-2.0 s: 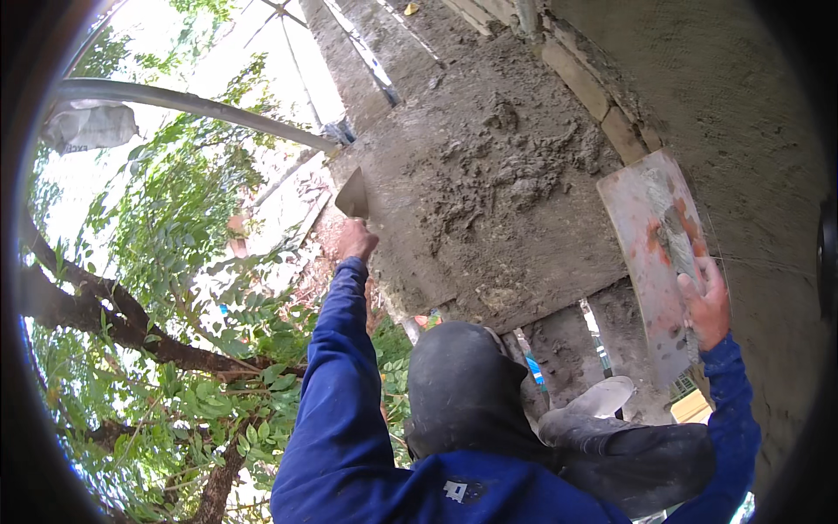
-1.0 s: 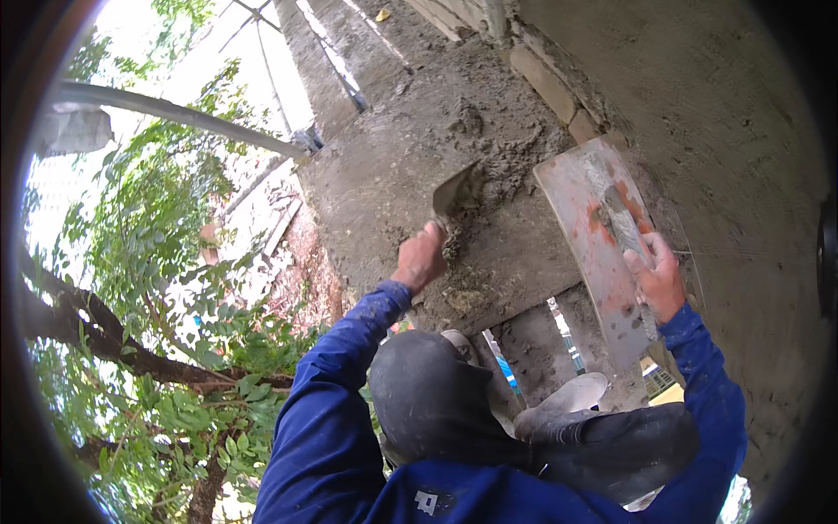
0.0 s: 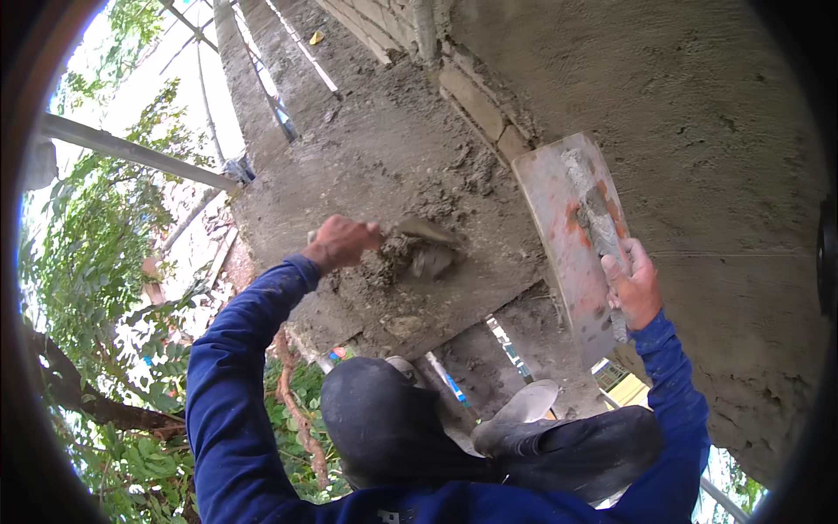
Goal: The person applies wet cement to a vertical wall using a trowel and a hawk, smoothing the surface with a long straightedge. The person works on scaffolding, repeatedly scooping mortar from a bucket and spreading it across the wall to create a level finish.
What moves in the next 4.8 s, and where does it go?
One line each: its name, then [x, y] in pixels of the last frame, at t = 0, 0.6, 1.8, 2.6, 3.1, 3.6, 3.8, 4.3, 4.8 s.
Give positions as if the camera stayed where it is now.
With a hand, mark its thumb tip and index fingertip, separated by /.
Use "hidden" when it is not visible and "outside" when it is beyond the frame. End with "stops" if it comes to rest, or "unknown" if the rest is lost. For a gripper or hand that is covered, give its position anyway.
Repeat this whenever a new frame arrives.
pointed metal trowel: [422, 232] [462, 237] [416, 327] [368, 277] [303, 310] [344, 259] [371, 253] [377, 250] [351, 257]
orange-stained rectangular plastering float: [583, 246] [598, 244] [555, 256] [547, 267] [557, 273] [533, 270] [544, 266] [544, 264] [478, 216]
left hand: [359, 237]/[364, 227] [404, 243]/[406, 231] [369, 335]/[366, 325] [336, 303]/[328, 302] [337, 353]/[328, 353] [374, 314]/[364, 312] [373, 316]/[359, 307] [372, 314]/[361, 313] [371, 313]/[363, 315]
right hand: [607, 257]/[610, 252] [620, 264]/[624, 258] [574, 269]/[585, 256] [570, 282]/[580, 266] [580, 288]/[586, 273] [567, 290]/[575, 273] [569, 284]/[579, 267] [570, 281]/[577, 264] [501, 219]/[501, 209]

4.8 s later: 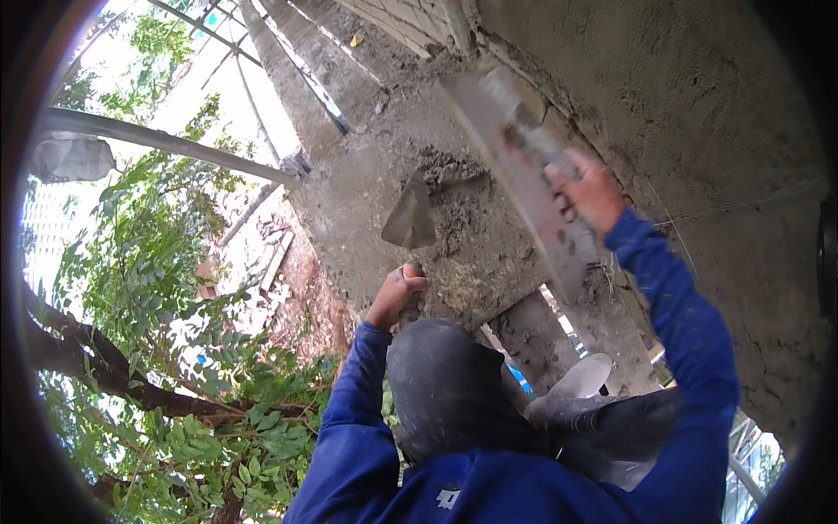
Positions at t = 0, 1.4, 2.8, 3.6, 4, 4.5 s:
pointed metal trowel: [410, 220] [473, 267] hidden hidden hidden hidden
orange-stained rectangular plastering float: [524, 173] [558, 244] hidden hidden hidden hidden
left hand: [429, 281]/[421, 283] [363, 296]/[365, 302] [170, 127]/[179, 146] [167, 45]/[171, 53] [160, 10]/[161, 17] [176, 31]/[177, 35]
right hand: [545, 176]/[545, 171] [585, 359]/[593, 341] outside outside outside outside

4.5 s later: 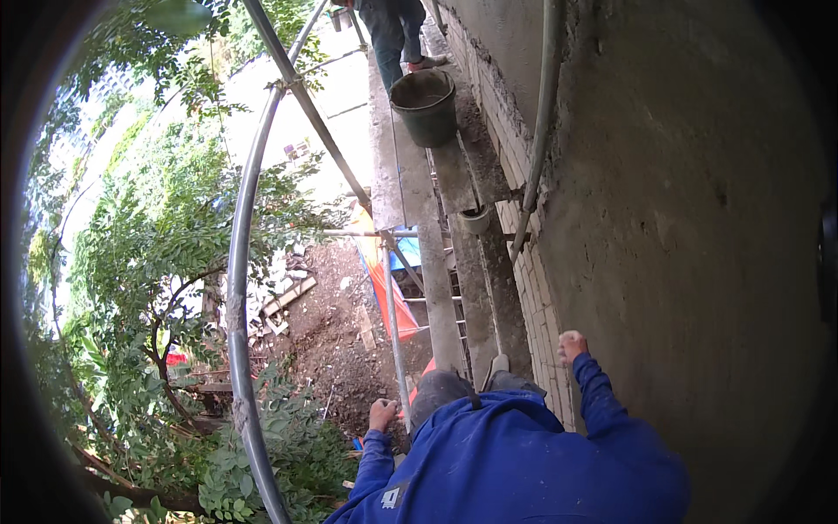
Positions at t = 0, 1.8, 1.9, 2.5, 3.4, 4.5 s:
blue sponge: hidden hidden hidden hidden [434, 123] [516, 263]
left hand: [395, 402]/[394, 405] [429, 121]/[428, 119] [433, 124]/[432, 123] [429, 153]/[428, 153] [441, 112]/[443, 122] [524, 255]/[538, 270]
right hand: [561, 337]/[562, 336] [494, 303]/[493, 310] [490, 307]/[488, 313] [468, 275]/[472, 283] [473, 260]/[475, 269] [526, 279]/[522, 277]

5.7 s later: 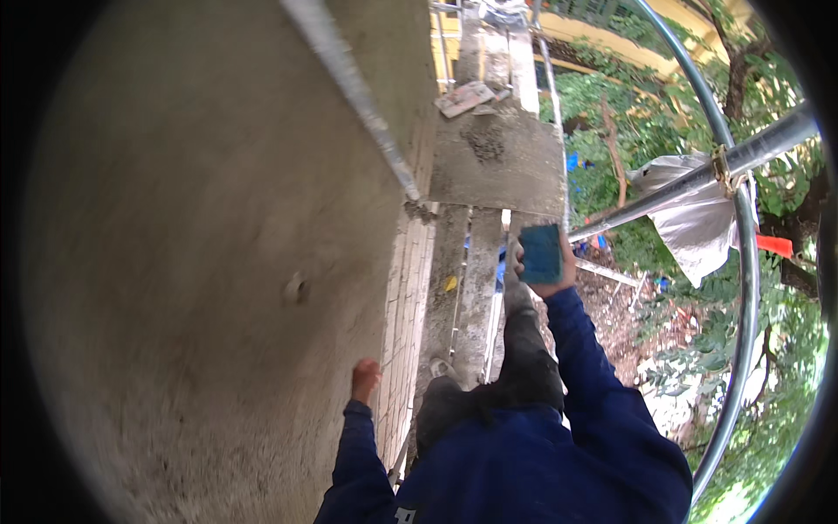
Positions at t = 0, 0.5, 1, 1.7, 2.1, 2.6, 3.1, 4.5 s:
blue sponge: [541, 253] [497, 122] [487, 118] [481, 114] [486, 128] [452, 231] [421, 448] outside
left hand: [377, 365]/[379, 365] [447, 256]/[440, 258] [459, 165]/[452, 168] [444, 160]/[438, 164] [465, 165]/[457, 170] [452, 226]/[447, 225] [419, 450]/[405, 457] outside
right hand: [567, 233]/[538, 227] [494, 112]/[489, 119] [484, 108]/[485, 116] [477, 105]/[479, 112] [482, 119]/[477, 126] [456, 207]/[446, 215] [443, 279]/[445, 276] [395, 434]/[403, 416]

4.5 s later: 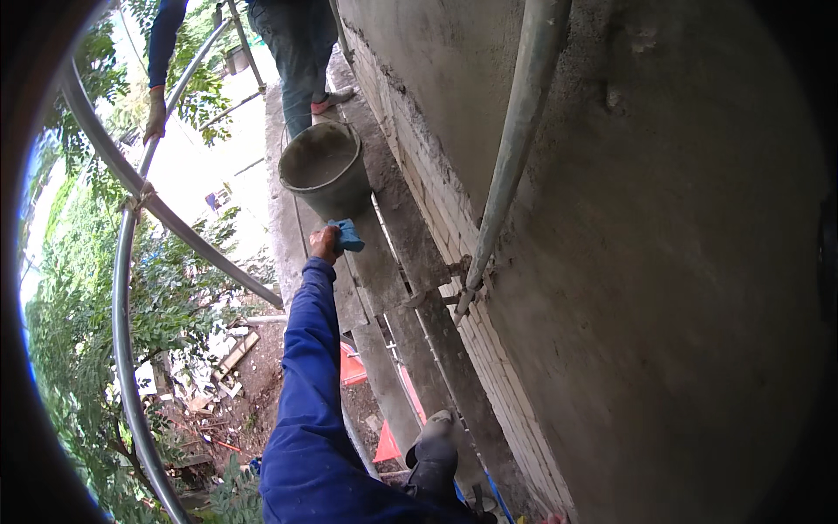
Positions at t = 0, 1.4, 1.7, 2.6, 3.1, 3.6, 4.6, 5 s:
left hand: [341, 249]/[336, 229] [466, 425]/[460, 426] [528, 466]/[537, 459] outside outside outside outside outside
right hand: [553, 502]/[548, 505] outside outside outside outside outside outside outside

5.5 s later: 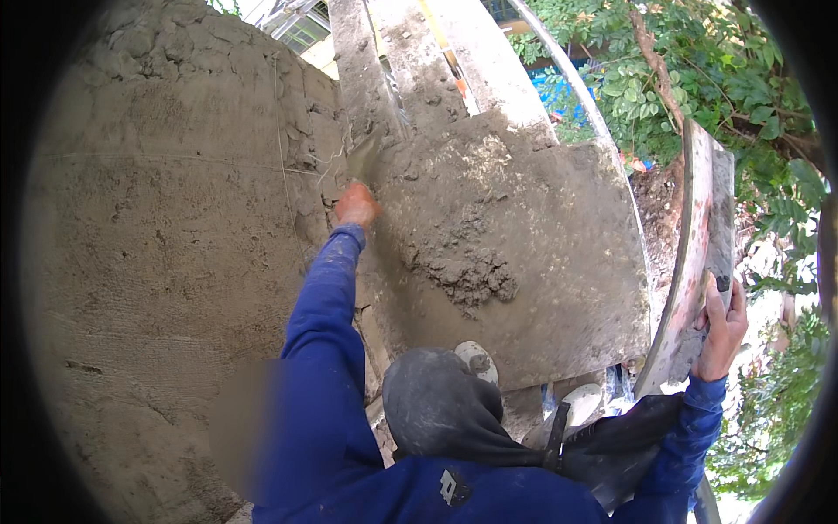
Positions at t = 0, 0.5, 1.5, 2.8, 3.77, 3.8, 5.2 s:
pointed metal trowel: [363, 162] [361, 180] [408, 186] [474, 172] [566, 127] [574, 128] [612, 261]
orange-stained rectangular plastering float: [691, 262] [673, 246] [654, 249] [672, 277] [748, 331] [751, 338] [720, 400]
left hand: [371, 207]/[361, 199] [370, 232]/[359, 222] [402, 235]/[392, 218] [445, 220]/[440, 201] [515, 159]/[517, 144] [520, 158]/[523, 144] [557, 242]/[565, 235]
right hand: [714, 287]/[718, 272] [701, 277]/[704, 258] [682, 277]/[686, 254] [698, 316]/[708, 296] [756, 377]/[763, 359] [755, 386]/[762, 369] [721, 441]/[731, 429]

